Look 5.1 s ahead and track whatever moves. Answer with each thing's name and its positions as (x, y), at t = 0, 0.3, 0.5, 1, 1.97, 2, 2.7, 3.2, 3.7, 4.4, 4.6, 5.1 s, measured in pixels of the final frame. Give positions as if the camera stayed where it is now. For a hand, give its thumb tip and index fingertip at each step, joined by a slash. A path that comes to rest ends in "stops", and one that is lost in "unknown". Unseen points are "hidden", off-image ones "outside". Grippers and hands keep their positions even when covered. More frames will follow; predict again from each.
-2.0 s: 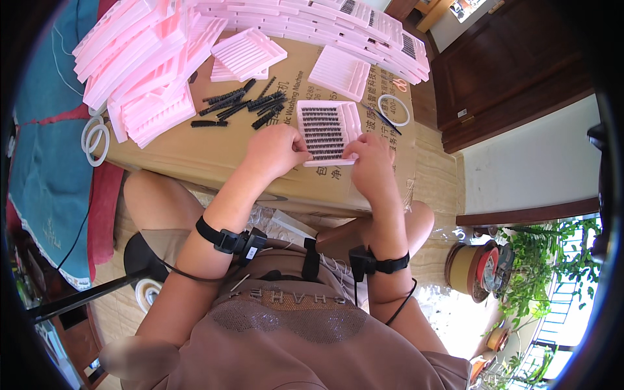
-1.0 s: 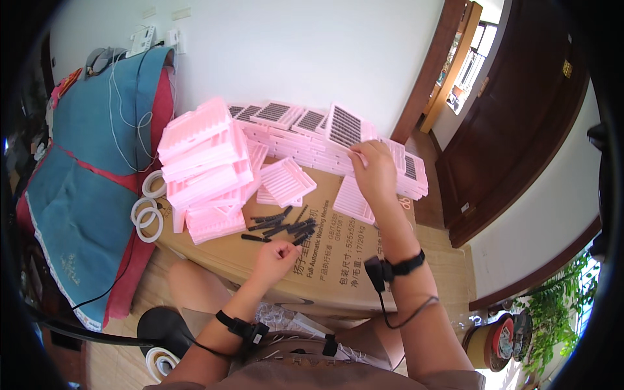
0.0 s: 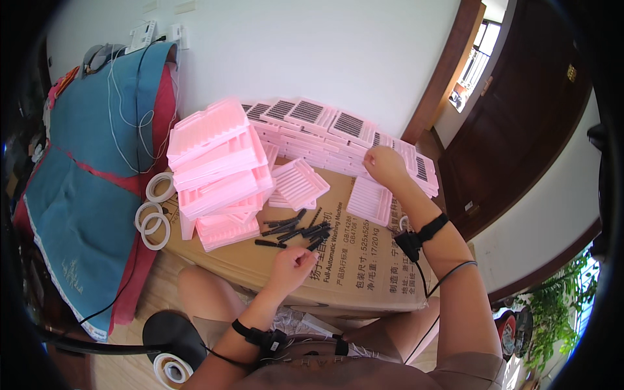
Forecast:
pink lash tray: (370, 201) (369, 200) (367, 204) (368, 270) (372, 277) stops
bunch of black lash strips: hidden hidden hidden (289, 223) (277, 227) (278, 228) (327, 240) (332, 238) (329, 248) stops
black lash strip: hidden hidden hidden hidden hidden hidden hidden (354, 243) (348, 248) (349, 255) stops
left hand: (316, 256)/(311, 261) (315, 255)/(309, 261) (312, 249)/(306, 253) (305, 231)/(301, 225) (280, 230)/(272, 225) (281, 230)/(273, 225) (328, 230)/(337, 229) (337, 242)/(333, 235) (332, 252)/(334, 245) (332, 253)/(335, 246) (332, 253)/(334, 246) (339, 255)/(334, 247)
right hand: (364, 165)/(367, 164) (369, 220)/(373, 216) (373, 220)/(375, 219) (369, 273)/(371, 265) (314, 226)/(317, 225) (315, 224)/(319, 223) (333, 243)/(332, 243) (365, 246)/(363, 240) (353, 250)/(353, 248) (352, 254)/(353, 253) stops

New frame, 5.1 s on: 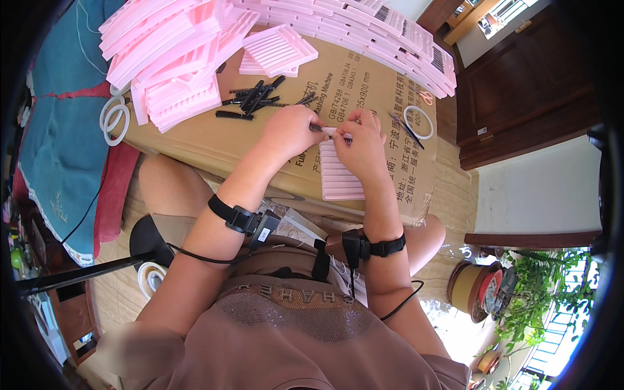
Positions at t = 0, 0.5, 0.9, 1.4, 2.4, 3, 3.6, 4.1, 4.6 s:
bunch of black lash strips: (315, 128) (317, 123) (314, 123) (314, 122) (319, 113) (305, 106) (312, 123) (314, 123) (324, 124)
black lash strip: hidden hidden hidden hidden hidden (344, 111) (334, 137) (334, 138) (340, 138)
left hand: (323, 137)/(319, 127) (325, 136)/(318, 126) (323, 136)/(316, 127) (323, 137)/(316, 128) (321, 102)/(337, 97) (307, 112)/(313, 113) (315, 132)/(315, 127) (316, 134)/(314, 128) (322, 136)/(315, 128)
right hand: (338, 136)/(340, 136) (353, 139)/(358, 139) (356, 137)/(362, 140) (361, 137)/(366, 138) (329, 114)/(331, 114) (356, 119)/(355, 116) (337, 138)/(338, 137) (336, 137)/(338, 137) (342, 144)/(347, 139)

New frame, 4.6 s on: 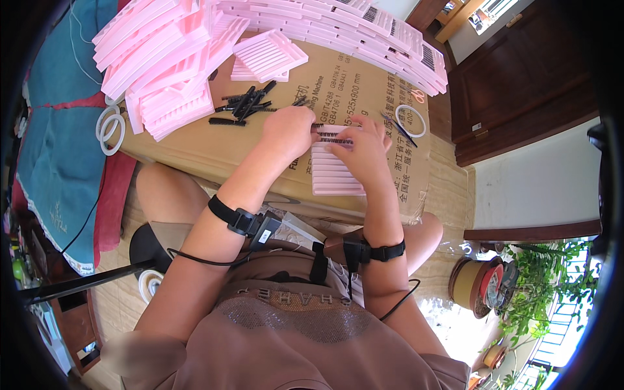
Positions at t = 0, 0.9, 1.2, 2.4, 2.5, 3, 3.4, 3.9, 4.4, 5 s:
bunch of black lash strips: (316, 127) (313, 125) (312, 126) (294, 108) (299, 115) (303, 132) (304, 133) (310, 130) stops
black lash strip: hidden hidden hidden (339, 102) (338, 115) (325, 146) stops
left hand: (315, 138)/(307, 131) (315, 139)/(307, 131) (314, 138)/(307, 131) (293, 98)/(309, 98) (296, 109)/(305, 113) (304, 140)/(306, 136) (307, 143)/(306, 138) (313, 144)/(306, 137) stops
right hand: (335, 146)/(340, 141) (361, 141)/(363, 142) (366, 147)/(353, 139) (359, 107)/(354, 104) (353, 121)/(350, 118) (333, 145)/(334, 145) (333, 146)/(334, 145) (335, 152)/(342, 148) (350, 148)/(355, 148) (365, 146)/(360, 143)

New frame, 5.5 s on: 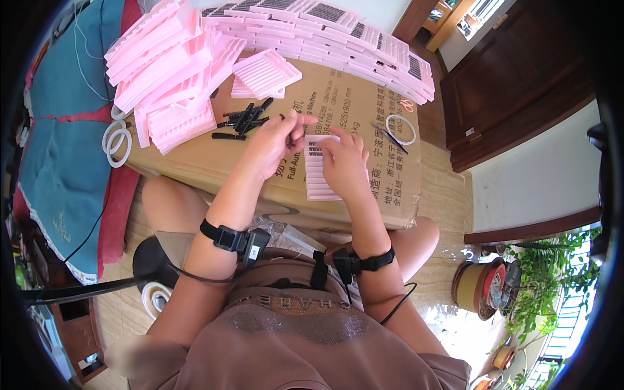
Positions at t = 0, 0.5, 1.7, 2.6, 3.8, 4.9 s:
bunch of black lash strips: (290, 135) (304, 122) (299, 151) (304, 149) hidden hidden
black lash strip: hidden hidden hidden hidden (292, 126) (320, 162)
left hand: (301, 117)/(312, 120) (310, 117)/(328, 113) (302, 158)/(304, 153) (309, 160)/(303, 154) (292, 111)/(316, 111) (301, 159)/(304, 155)
right hand: (327, 151)/(322, 147) (311, 132)/(307, 134) (329, 161)/(329, 159) (343, 162)/(348, 161) (320, 143)/(320, 135) (330, 164)/(330, 163)

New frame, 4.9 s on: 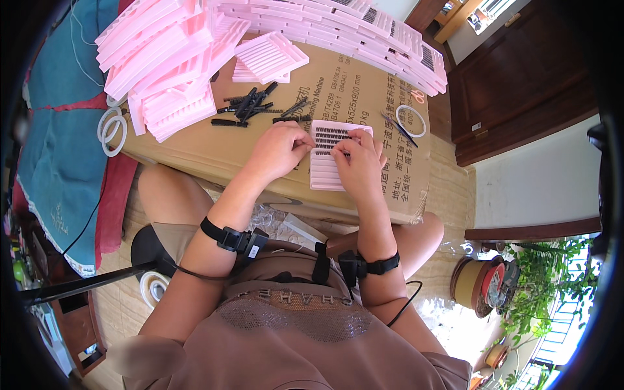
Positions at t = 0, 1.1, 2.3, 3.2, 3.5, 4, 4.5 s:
bunch of black lash strips: hidden hidden (299, 105) (320, 105) (325, 109) (294, 131) (302, 145)
left hand: (306, 147)/(309, 144) (314, 150)/(308, 146) (291, 109)/(285, 104) (321, 105)/(333, 105) (313, 103)/(329, 107) (304, 136)/(304, 136) (307, 152)/(309, 148)
right hand: (336, 154)/(337, 153) (350, 156)/(355, 155) (337, 159)/(326, 153) (330, 113)/(325, 109) (338, 113)/(333, 109) (352, 153)/(353, 150) (339, 160)/(340, 157)

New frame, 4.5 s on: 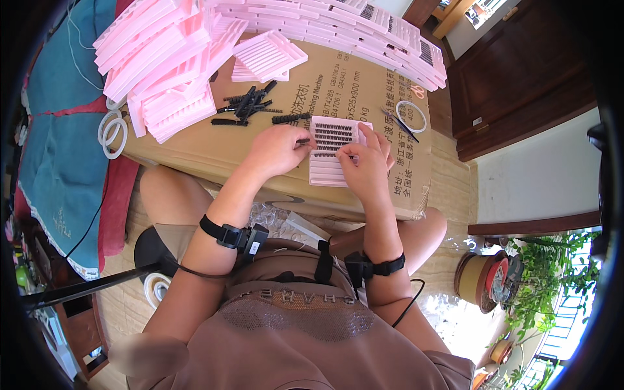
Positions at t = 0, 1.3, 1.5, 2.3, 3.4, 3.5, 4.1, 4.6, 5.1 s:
bunch of black lash strips: (302, 142) (310, 140) (309, 139) (307, 138) (316, 116) (325, 114) (297, 111) (315, 130) (311, 135)
left hand: (307, 149)/(310, 146) (314, 152)/(308, 145) (315, 154)/(308, 147) (313, 152)/(306, 147) (321, 110)/(335, 103) (321, 111)/(336, 106) (305, 110)/(315, 112) (328, 138)/(324, 138) (316, 144)/(315, 140)
right hand: (340, 156)/(341, 153) (340, 159)/(344, 156) (349, 160)/(354, 157) (356, 161)/(345, 156) (326, 126)/(323, 121) (331, 123)/(328, 118) (345, 124)/(343, 113) (336, 145)/(331, 139) (345, 151)/(347, 148)

